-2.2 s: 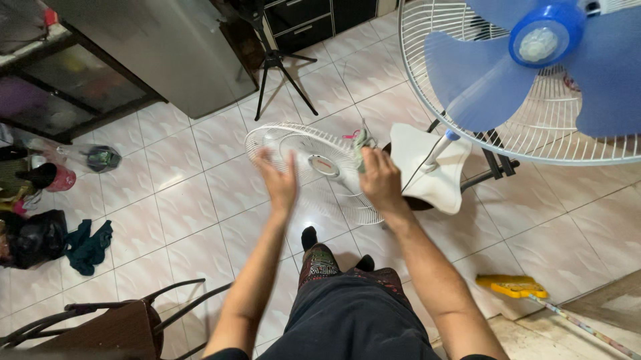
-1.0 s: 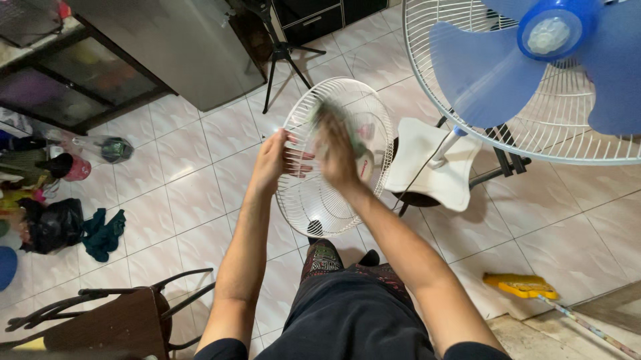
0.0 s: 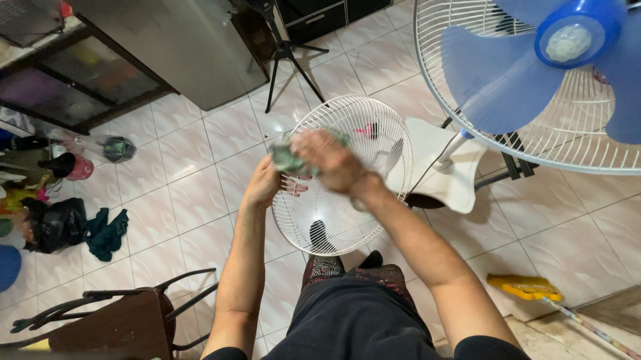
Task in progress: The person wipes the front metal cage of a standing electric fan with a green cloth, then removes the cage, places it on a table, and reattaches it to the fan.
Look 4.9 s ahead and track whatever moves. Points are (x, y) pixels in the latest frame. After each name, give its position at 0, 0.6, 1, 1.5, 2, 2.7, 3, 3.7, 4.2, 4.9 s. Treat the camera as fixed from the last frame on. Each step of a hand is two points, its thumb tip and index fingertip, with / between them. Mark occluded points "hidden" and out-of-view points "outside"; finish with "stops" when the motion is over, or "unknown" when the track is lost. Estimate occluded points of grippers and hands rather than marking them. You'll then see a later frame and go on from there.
white wire front fan cage: (342, 175) (323, 162) (348, 195) (352, 203) (356, 209) (359, 208) (359, 203) stops
green cloth: (298, 155) (409, 160) (406, 150) (395, 134) (369, 142) (370, 116) (373, 208) (392, 218) (433, 140) (417, 125)
left hand: (282, 155)/(294, 156) (221, 175)/(237, 177) (260, 150)/(276, 162) (304, 125)/(299, 139) (329, 135)/(319, 128) (324, 121)/(329, 124) (318, 119)/(323, 120) (321, 115)/(325, 116) (326, 113)/(330, 113) (327, 118)/(331, 118)
right hand: (303, 157)/(295, 145) (424, 159)/(414, 155) (418, 139)/(414, 151) (401, 122)/(401, 135) (364, 188)/(359, 170) (360, 132)/(359, 124) (364, 228)/(367, 197) (392, 243)/(384, 220) (427, 152)/(431, 147) (377, 128)/(383, 126)

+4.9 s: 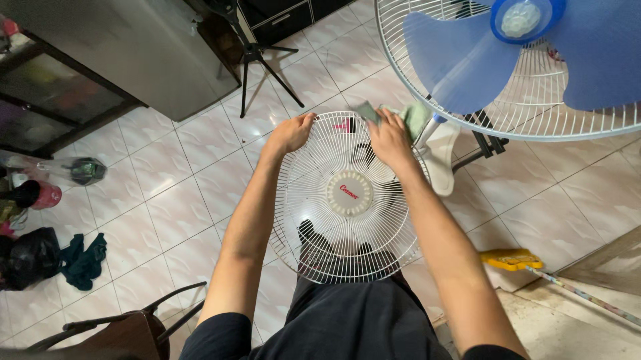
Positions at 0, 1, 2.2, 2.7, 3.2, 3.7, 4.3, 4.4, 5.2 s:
white wire front fan cage: (351, 197) (354, 196) (356, 194) (316, 189) (311, 141) (305, 161) (336, 180) (342, 185) (383, 201)
green cloth: (399, 117) (280, 183) (398, 131) (381, 222) (405, 199) (442, 176) (446, 156) stops
left hand: (310, 117)/(314, 117) (305, 103)/(324, 117) (321, 114)/(324, 110) (257, 118)/(256, 135) (252, 131)/(256, 149) (250, 159)/(256, 173) (261, 155)/(269, 169) (261, 149)/(273, 159) (287, 197)/(284, 181)
right hand: (360, 123)/(366, 120) (291, 216)/(283, 207) (384, 173)/(381, 146) (403, 205)/(393, 201) (415, 192)/(411, 191) (451, 169)/(455, 165) (425, 187)/(416, 183) (432, 188)/(418, 181) (495, 231)/(482, 245)

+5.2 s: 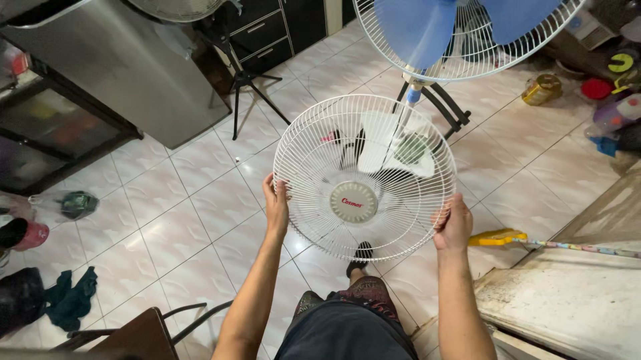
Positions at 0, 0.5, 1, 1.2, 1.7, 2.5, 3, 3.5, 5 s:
white wire front fan cage: (364, 179) (432, 137) (518, 19) outside outside outside outside outside outside
left hand: (279, 181)/(275, 172) (320, 136)/(313, 121) (360, 28)/(350, 18) outside outside outside outside outside outside
right hand: (461, 195)/(451, 210) (544, 202)/(547, 191) (594, 113)/outside (609, 65)/outside (594, 12)/outside outside (589, 3)/outside (592, 12)/outside (590, 13)/(630, 4)

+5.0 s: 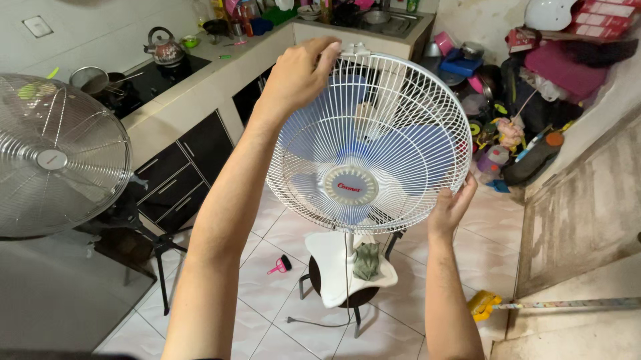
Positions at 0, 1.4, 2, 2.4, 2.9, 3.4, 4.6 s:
white wire front fan cage: (367, 143) (359, 145) (357, 140) (354, 137) (354, 140) (360, 140) (360, 145)
left hand: (340, 49)/(336, 47) (238, 143)/(234, 129) (299, 187)/(258, 169) (432, 217)/(451, 190) (433, 213)/(448, 185) (416, 214)/(436, 194) (328, 201)/(262, 187)
right hand: (445, 192)/(462, 169) (445, 198)/(461, 172) (444, 196)/(458, 172) (444, 183)/(455, 169) (462, 175)/(458, 173) (447, 194)/(461, 171) (459, 118)/(461, 112)

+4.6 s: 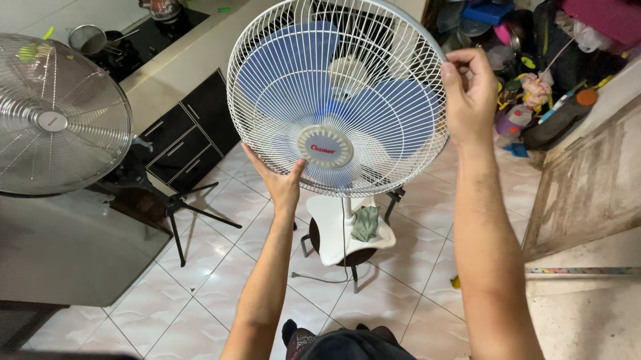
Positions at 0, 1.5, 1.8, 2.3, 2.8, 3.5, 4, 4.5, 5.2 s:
white wire front fan cage: (338, 98) (348, 163) (349, 188) (360, 227) (344, 227) (411, 245) (440, 253) (433, 249) (392, 242)
grey fan rim ring: (343, 95) (344, 105) (339, 107) (349, 101) (349, 101) (349, 101) (337, 90) (332, 91) (176, 83)
left hand: (307, 159)/(243, 144) (269, 185)/(275, 173) (270, 180)/(277, 167) (269, 195)/(292, 187) (261, 228)/(278, 229) (282, 170)/(288, 168) (305, 147)/(307, 141) (262, 170)/(270, 171) (278, 178)/(287, 174)
right hand: (444, 65)/(447, 59) (443, 152)/(438, 135) (455, 176)/(444, 179) (461, 229)/(449, 240) (424, 230)/(412, 235) (477, 234)/(476, 241) (508, 268)/(498, 290) (496, 254)/(486, 262) (452, 235)/(443, 245)

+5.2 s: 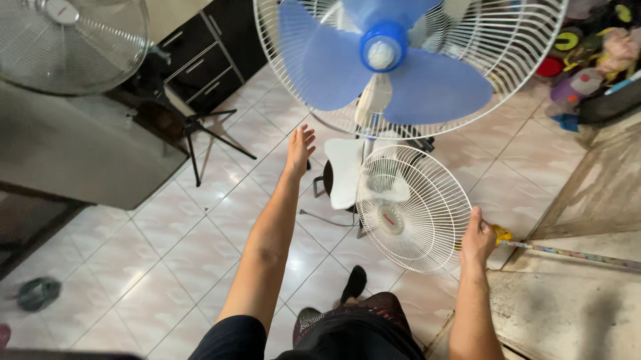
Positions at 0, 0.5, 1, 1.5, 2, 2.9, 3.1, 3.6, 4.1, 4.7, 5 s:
white wire front fan cage: (414, 208) (274, 226) outside outside outside outside outside hidden hidden hidden hidden
grey fan rim ring: (401, 28) (401, 28) (401, 28) (401, 28) (401, 28) (401, 28) (401, 28) (401, 28) (282, 43) (308, 17) (309, 56)
left hand: (299, 127)/(308, 125) (225, 269)/(223, 259) outside outside outside (141, 301)/(123, 292) (166, 232)/(157, 221) (199, 126)/(185, 113) (177, 105)/(189, 98) (169, 64)/(162, 44) (138, 29)/outside
right hand: (477, 207)/(465, 217) (362, 177)/(361, 194) (190, 319)/(186, 307) outside outside (216, 196)/(213, 184) (271, 130)/(269, 120) (346, 51)/(354, 32) (382, 61)/(374, 52) (404, 16)/(403, 3) (386, 42)/(385, 22)

